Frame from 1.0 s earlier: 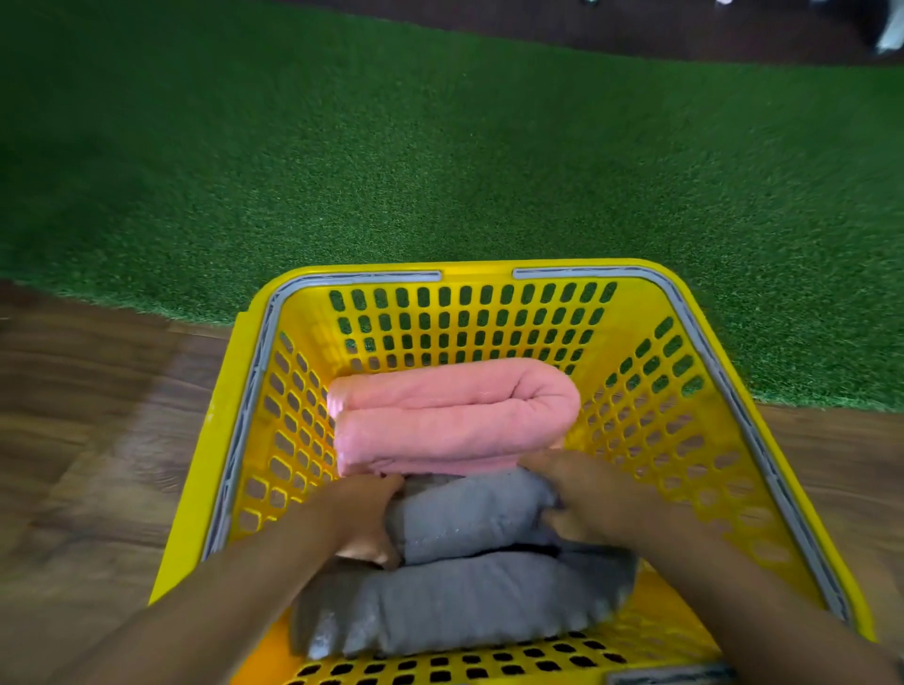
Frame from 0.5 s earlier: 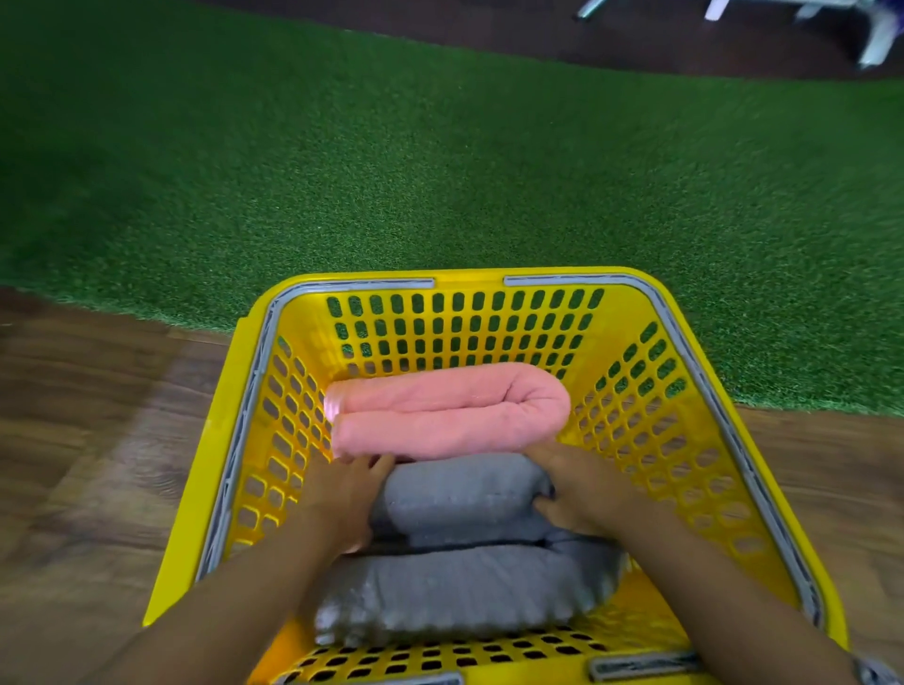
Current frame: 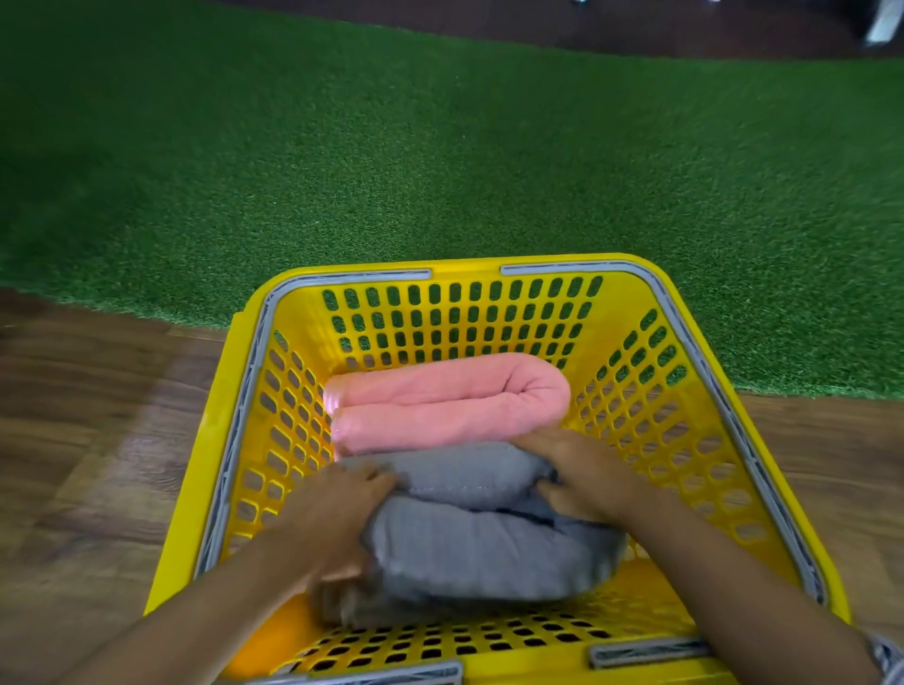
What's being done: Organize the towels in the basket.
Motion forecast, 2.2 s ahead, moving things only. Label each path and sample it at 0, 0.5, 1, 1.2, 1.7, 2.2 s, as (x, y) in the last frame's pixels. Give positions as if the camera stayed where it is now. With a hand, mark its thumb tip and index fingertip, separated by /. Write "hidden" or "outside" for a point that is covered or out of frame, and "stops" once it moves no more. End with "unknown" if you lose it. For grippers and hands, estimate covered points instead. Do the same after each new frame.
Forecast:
left hand: (370, 557)/(398, 482) (401, 581)/(405, 517) (376, 596)/(417, 484) (372, 576)/(417, 481) (431, 495)/(409, 446) (409, 481)/(395, 443)
right hand: (534, 479)/(504, 431) (543, 477)/(498, 430) (516, 469)/(503, 410) (515, 469)/(503, 409) (525, 466)/(519, 431) (522, 481)/(527, 439)

